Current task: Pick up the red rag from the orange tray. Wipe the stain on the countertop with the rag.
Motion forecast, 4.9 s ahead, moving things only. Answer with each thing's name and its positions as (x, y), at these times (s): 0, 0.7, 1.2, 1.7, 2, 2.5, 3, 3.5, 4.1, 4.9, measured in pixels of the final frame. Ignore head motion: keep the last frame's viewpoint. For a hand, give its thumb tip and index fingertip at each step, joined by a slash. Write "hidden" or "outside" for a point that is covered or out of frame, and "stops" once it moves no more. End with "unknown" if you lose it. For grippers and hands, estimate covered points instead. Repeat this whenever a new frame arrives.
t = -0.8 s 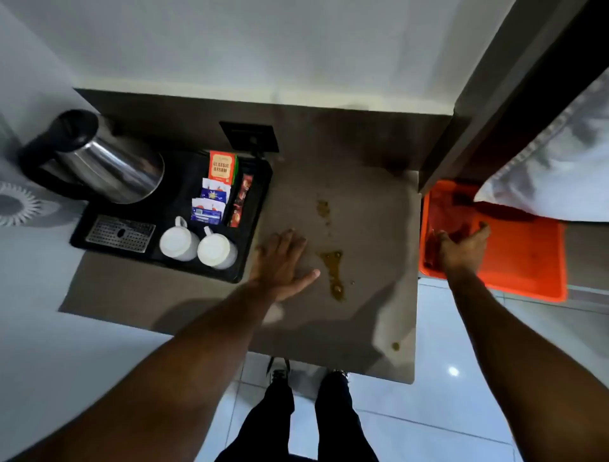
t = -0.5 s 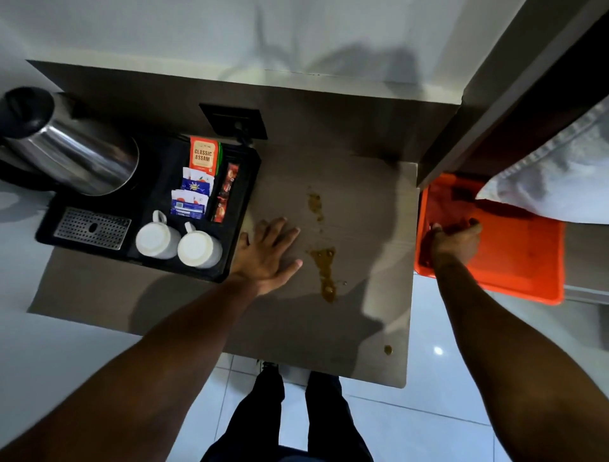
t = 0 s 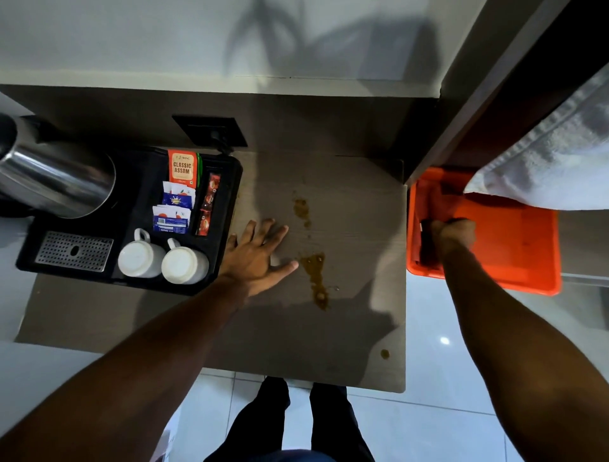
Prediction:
red rag: (440, 217) (350, 224) (353, 223) (329, 203) (330, 191) (326, 202) (335, 253) (353, 276) (368, 294) (325, 303)
left hand: (295, 262)/(283, 225) (273, 280)/(268, 247) stops
right hand: (423, 224)/(428, 230) (326, 244)/(339, 220) (313, 204)/(338, 187) (290, 217)/(299, 191) (283, 188)/(306, 168) (282, 210)/(299, 184) (292, 263)/(308, 233) (308, 277)/(331, 247) (324, 281)/(354, 257) (283, 306)/(298, 275)

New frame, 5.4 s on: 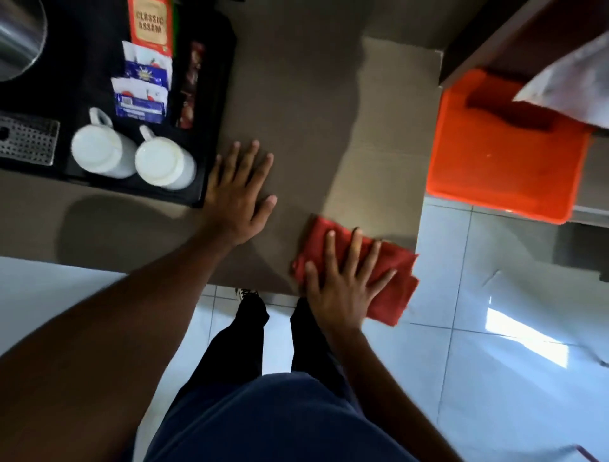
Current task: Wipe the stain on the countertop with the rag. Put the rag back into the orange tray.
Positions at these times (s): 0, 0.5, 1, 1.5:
red rag: (356, 269) (357, 139) (361, 112) (437, 142)
left hand: (271, 195)/(264, 153) (274, 198)/(267, 157) (283, 187)/(271, 149) (429, 47)/outside
right hand: (312, 265)/(334, 237) (309, 138)/(325, 108) (342, 141)/(335, 117) (481, 128)/(476, 119)

